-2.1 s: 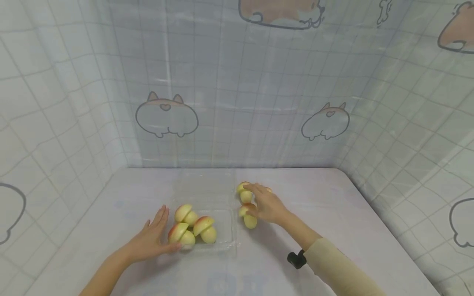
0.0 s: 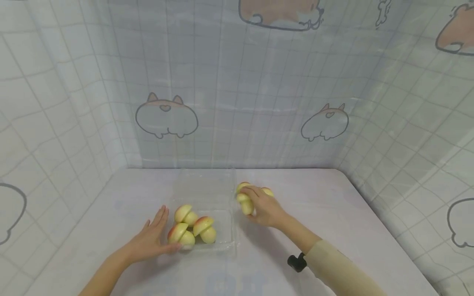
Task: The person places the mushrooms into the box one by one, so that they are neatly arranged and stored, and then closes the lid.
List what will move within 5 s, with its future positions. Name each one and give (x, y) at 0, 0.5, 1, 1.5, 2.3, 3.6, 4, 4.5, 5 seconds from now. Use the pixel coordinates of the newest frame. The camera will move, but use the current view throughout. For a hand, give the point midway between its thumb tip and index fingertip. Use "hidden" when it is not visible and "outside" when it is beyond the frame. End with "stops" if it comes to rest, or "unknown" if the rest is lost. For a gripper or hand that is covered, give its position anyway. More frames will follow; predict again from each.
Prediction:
yellow toy mushroom with red-tinted cap: (245, 203) (237, 199) (227, 195) (216, 194) (199, 210) (202, 214) stops
right hand: (238, 205) (229, 201) (219, 197) (207, 197) (191, 211) (196, 217) (198, 216) (210, 202) (228, 197)

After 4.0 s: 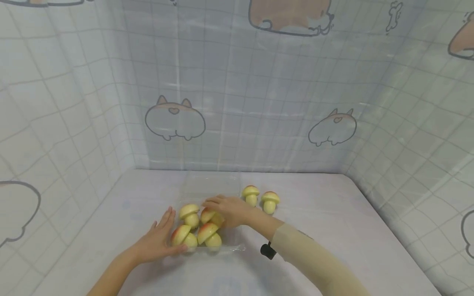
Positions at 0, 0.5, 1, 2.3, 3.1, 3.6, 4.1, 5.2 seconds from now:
yellow toy mushroom with red-tinted cap: (270, 202) (270, 202) hidden (271, 202) (268, 201) (268, 201) (270, 206) (243, 201)
right hand: (204, 218) (217, 205) (235, 200) (261, 201) (263, 203) (263, 204) (263, 207) (236, 203)

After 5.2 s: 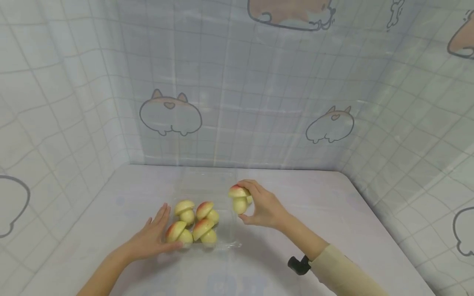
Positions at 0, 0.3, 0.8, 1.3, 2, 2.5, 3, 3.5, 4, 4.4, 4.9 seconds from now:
yellow toy mushroom with red-tinted cap: (239, 199) (235, 203) (224, 221) (224, 222) (223, 225) (224, 228) stops
right hand: (233, 201) (227, 206) (218, 225) (218, 228) (217, 229) (218, 229) (217, 231) (217, 227) (220, 225) (226, 212) (237, 200)

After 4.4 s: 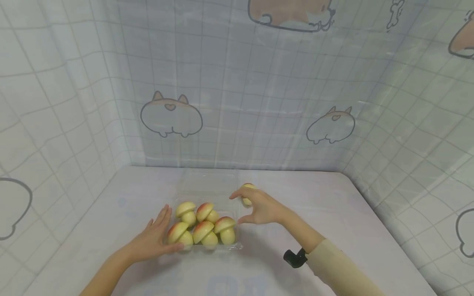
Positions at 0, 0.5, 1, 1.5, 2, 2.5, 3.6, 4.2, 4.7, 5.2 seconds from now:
yellow toy mushroom with red-tinted cap: (247, 193) (247, 193) (248, 194) (247, 193) (246, 195) (249, 193) (257, 191) (261, 185) (259, 183) (254, 183)
right hand: (228, 213) (239, 202) (239, 197) (235, 196) (237, 198) (240, 196) (252, 193) (254, 186) (252, 185) (247, 184)

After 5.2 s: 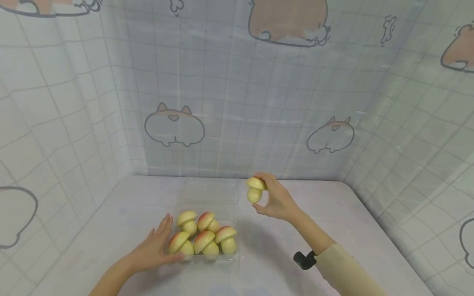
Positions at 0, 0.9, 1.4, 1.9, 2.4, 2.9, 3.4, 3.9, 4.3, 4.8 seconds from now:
yellow toy mushroom with red-tinted cap: (255, 190) (239, 197) (232, 206) (231, 210) (227, 216) (225, 218) stops
right hand: (248, 192) (231, 199) (224, 208) (223, 213) (218, 219) (217, 221) (218, 217) (221, 216) (217, 212) (212, 219)

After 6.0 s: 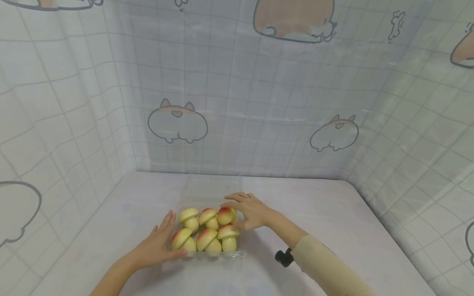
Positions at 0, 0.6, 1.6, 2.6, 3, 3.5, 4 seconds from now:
clear plastic hinged box lid: (212, 191) (212, 191) (212, 191) (211, 180) (210, 184) (203, 215) (206, 230)
right hand: (218, 219) (218, 219) (224, 201) (243, 177) (243, 190) (239, 215) (237, 228)

